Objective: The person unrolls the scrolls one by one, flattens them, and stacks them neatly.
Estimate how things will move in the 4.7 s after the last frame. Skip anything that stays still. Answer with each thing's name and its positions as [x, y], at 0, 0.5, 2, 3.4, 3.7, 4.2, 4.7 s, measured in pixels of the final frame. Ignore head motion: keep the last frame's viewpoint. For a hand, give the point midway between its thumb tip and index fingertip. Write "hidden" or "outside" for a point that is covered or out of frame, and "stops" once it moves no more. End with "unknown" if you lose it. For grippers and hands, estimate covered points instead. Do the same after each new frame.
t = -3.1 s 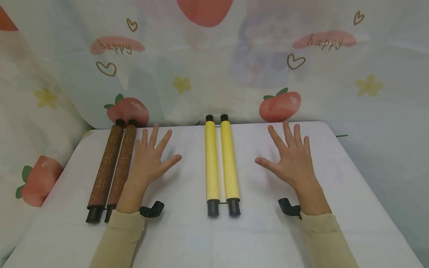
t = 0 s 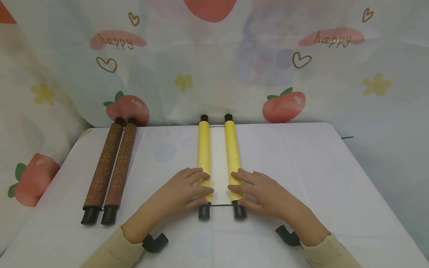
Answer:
left hand: [218, 196] [216, 197] [213, 196] [212, 195] [211, 195] stops
right hand: [242, 196] [242, 195] [246, 194] [249, 191] [251, 192] [254, 190] [253, 194]

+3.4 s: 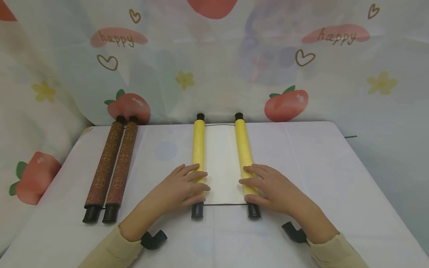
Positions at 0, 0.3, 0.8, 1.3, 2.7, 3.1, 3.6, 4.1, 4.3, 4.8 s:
left hand: [213, 194] [212, 195] [210, 194] [209, 194] [203, 189] [202, 188] [201, 189] [197, 186] stops
right hand: [251, 191] [253, 191] [256, 189] [255, 194] [258, 188] [262, 186] [267, 186] [268, 184] [266, 185] [269, 184]

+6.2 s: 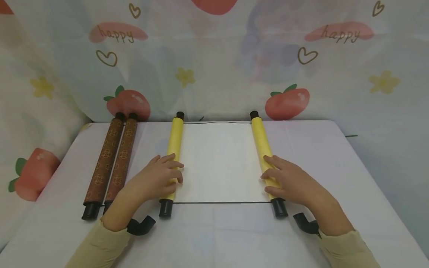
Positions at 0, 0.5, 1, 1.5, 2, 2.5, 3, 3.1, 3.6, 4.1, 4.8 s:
left hand: [185, 183] [184, 186] [180, 185] [178, 185] [176, 188] [173, 184] [169, 182] [168, 181] [166, 183] [163, 181] [159, 178]
right hand: [273, 184] [274, 185] [278, 182] [279, 184] [280, 185] [282, 181] [284, 180] stops

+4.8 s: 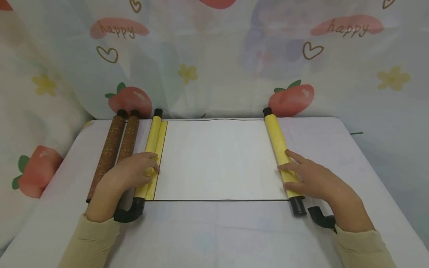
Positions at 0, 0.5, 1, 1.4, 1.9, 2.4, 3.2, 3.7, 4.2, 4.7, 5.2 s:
yellow scroll with black ends: [217, 156] [217, 156] [219, 156] [222, 157] stops
left hand: [162, 176] [161, 175] [162, 175] [162, 175] [162, 179] [160, 179] [159, 179] [160, 179] [163, 178] [141, 155] [110, 144]
right hand: [289, 178] [293, 177] [299, 179] [303, 177] [311, 179] [313, 182] [315, 181] [314, 183] [300, 178] [230, 159] [183, 149]

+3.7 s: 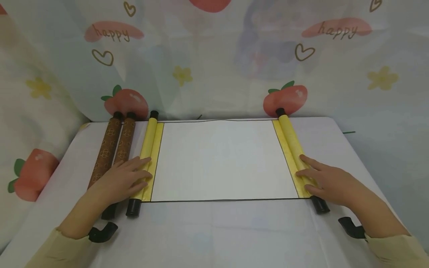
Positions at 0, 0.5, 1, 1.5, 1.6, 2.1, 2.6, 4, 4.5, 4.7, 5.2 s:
brown patterned scroll: [113, 160] [113, 160] [113, 160] [113, 160] [113, 160] [113, 160] [113, 160] [111, 159] [146, 147] [161, 144] [193, 143]
left hand: [157, 180] [159, 179] [137, 156] [106, 146] [104, 146] [94, 150] [105, 157] [112, 160] [145, 151] [161, 150] [193, 149]
right hand: [308, 182] [294, 176] [225, 159] [179, 150] [173, 149] [144, 146] [135, 151] [113, 165] [150, 159] [167, 157] [201, 156]

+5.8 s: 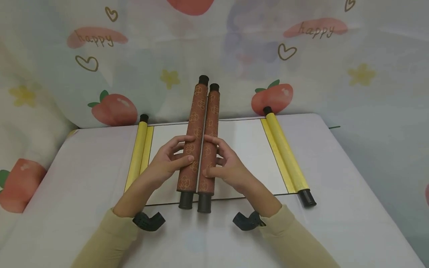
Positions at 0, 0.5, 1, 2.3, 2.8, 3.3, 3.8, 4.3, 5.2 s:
brown patterned scroll: [202, 141] [201, 147] [199, 148] [204, 149] [206, 149] [207, 147] stops
left hand: [201, 147] [203, 154] [203, 159] [199, 158] [199, 157] [199, 157] [197, 156] stops
right hand: [212, 153] [213, 158] [212, 160] [222, 154] [225, 152] [225, 152] [228, 149] [229, 151] [232, 147]

